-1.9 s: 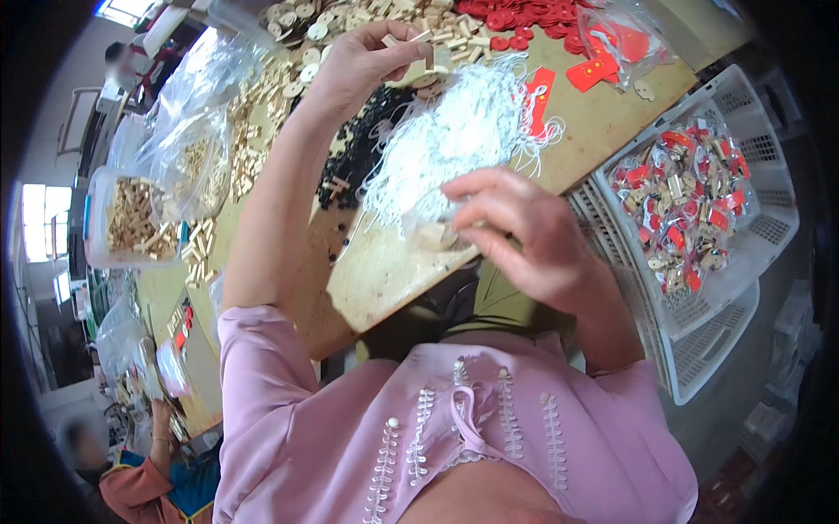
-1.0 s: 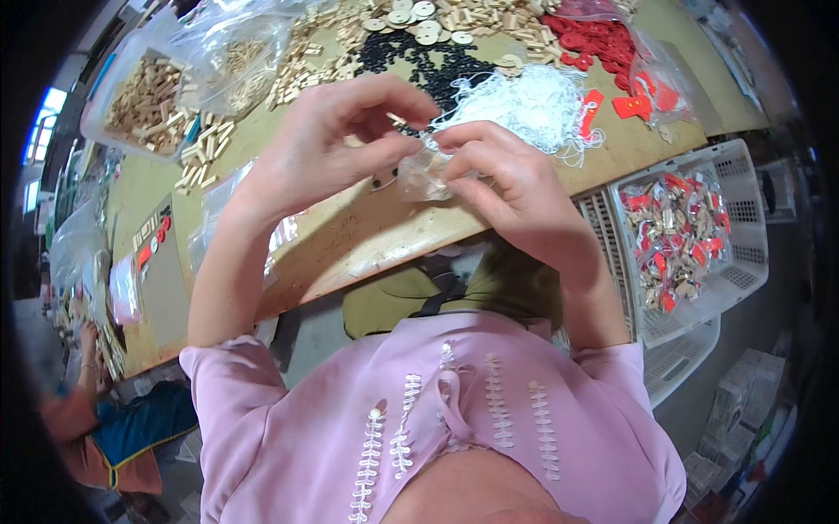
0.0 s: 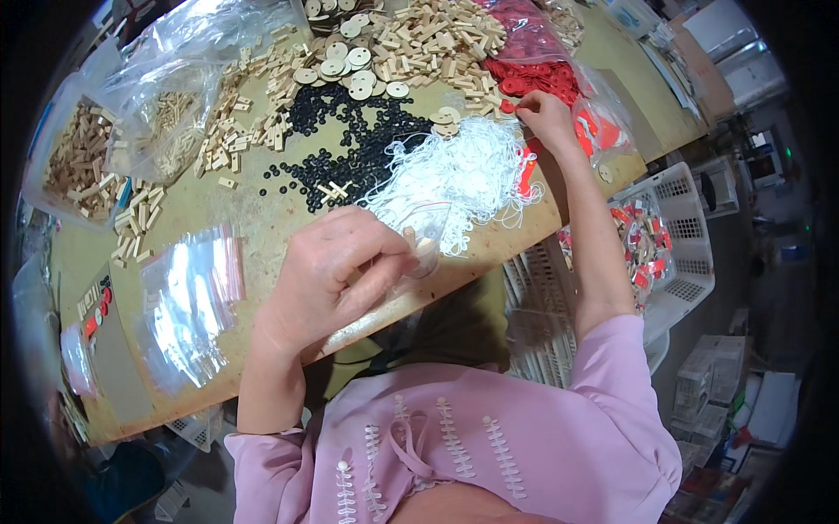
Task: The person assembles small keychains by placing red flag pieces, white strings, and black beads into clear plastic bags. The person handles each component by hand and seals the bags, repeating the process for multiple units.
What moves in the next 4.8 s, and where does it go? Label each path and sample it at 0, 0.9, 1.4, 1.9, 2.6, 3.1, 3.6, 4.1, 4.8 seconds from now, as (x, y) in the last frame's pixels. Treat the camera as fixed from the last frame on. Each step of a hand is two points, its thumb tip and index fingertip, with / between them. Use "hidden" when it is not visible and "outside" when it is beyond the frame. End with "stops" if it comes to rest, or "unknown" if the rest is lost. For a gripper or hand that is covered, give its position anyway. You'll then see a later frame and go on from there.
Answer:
small clear zip bag: (422, 240) (422, 227) (404, 235) (384, 208) (399, 212) (408, 223) (414, 224) (414, 228) (414, 231)
red plastic discs: (511, 105) (516, 101) (426, 192) (380, 197) (398, 203) (405, 209) (411, 220) stops
flag piece with white back: (572, 154) (572, 154) (572, 154) (572, 154) (564, 145) (580, 144) (551, 195) (547, 205) (547, 206)
left hand: (402, 261)/(397, 260) (401, 271)/(392, 260) (405, 245)/(393, 238) (357, 214)/(352, 210) (385, 228)/(379, 223) (395, 237)/(386, 231) (400, 247)/(394, 241) stops
right hand: (518, 110)/(522, 103) (509, 108)/(519, 99) (421, 203)/(415, 180) (599, 162)/(595, 155) (554, 157)/(564, 151) (579, 152)/(577, 142) (554, 220)/(561, 197) (548, 234)/(554, 220) (547, 234)/(554, 224)

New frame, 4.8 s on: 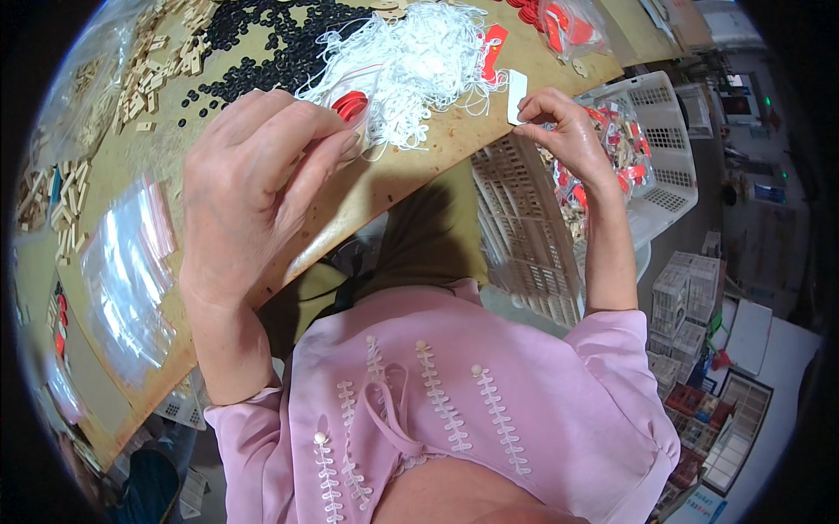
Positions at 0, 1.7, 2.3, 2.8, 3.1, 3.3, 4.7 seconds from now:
small clear zip bag: (354, 115) (299, 200) (298, 199) (293, 198) (290, 197) (297, 193) (325, 171)
red plastic discs: (349, 105) hidden hidden hidden hidden hidden (341, 187)
red flag piece with yellow stars: hidden (325, 107) (309, 149) (308, 162) (293, 181) (302, 177) (315, 171)
left hand: (342, 138)/(326, 134) (287, 188)/(278, 179) (289, 186)/(274, 178) (281, 176)/(266, 174) (274, 174)/(259, 170) (276, 175)/(262, 171) (334, 192)/(313, 159)
right hand: (519, 128)/(526, 117) (360, 37)/(337, 31) (319, 95)/(297, 101) (306, 112)/(307, 119) (297, 157)/(301, 158) (299, 172)/(306, 156) (336, 144)/(335, 147)

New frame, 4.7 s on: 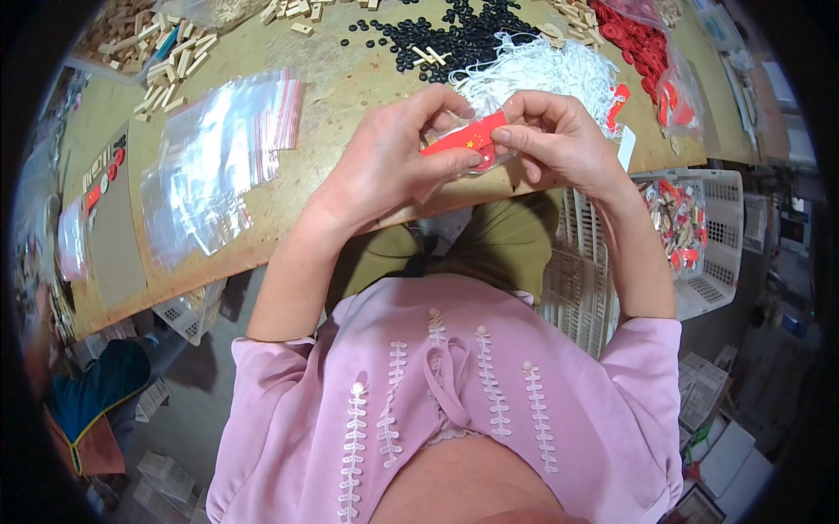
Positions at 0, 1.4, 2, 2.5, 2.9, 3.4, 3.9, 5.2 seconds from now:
small clear zip bag: (475, 141) (529, 200) (488, 181) (469, 179) (434, 151) (444, 168) (422, 166) (433, 164)
red flag piece with yellow stars: (465, 138) hidden (504, 171) (490, 167) (463, 140) (450, 153) (441, 154) (430, 176)
knotted white string: hidden (470, 61) (334, 88) (344, 77) (393, 49) (444, 162) hidden (456, 146)
left hand: (479, 161)/(464, 128) (442, 66)/(434, 63) (299, 89)/(298, 82) (330, 72)/(329, 70) (378, 69)/(363, 35) (422, 200)/(414, 169) (411, 184)/(402, 139) (409, 140)/(405, 140)
right hand: (495, 124)/(489, 127) (540, 214)/(545, 206) (510, 195)/(511, 188) (491, 193)/(494, 184) (466, 171)/(453, 164) (451, 188)/(442, 183) (451, 179)/(444, 171) (475, 129)/(460, 125)

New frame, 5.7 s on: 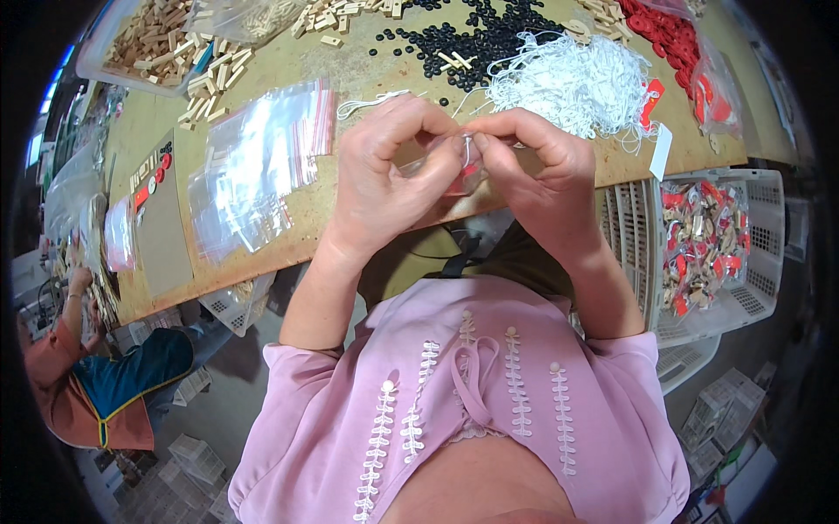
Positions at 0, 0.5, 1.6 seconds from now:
small clear zip bag: (456, 168) (470, 167) (588, 198)
red flag piece with yellow stars: (459, 181) (472, 183) (591, 203)
knotted white string: (468, 149) (499, 142) hidden
left hand: (455, 147)/(449, 137) (414, 145)/(408, 146) (515, 187)/(521, 137)
right hand: (483, 134)/(470, 128) (510, 119)/(498, 118) (539, 206)/(532, 166)

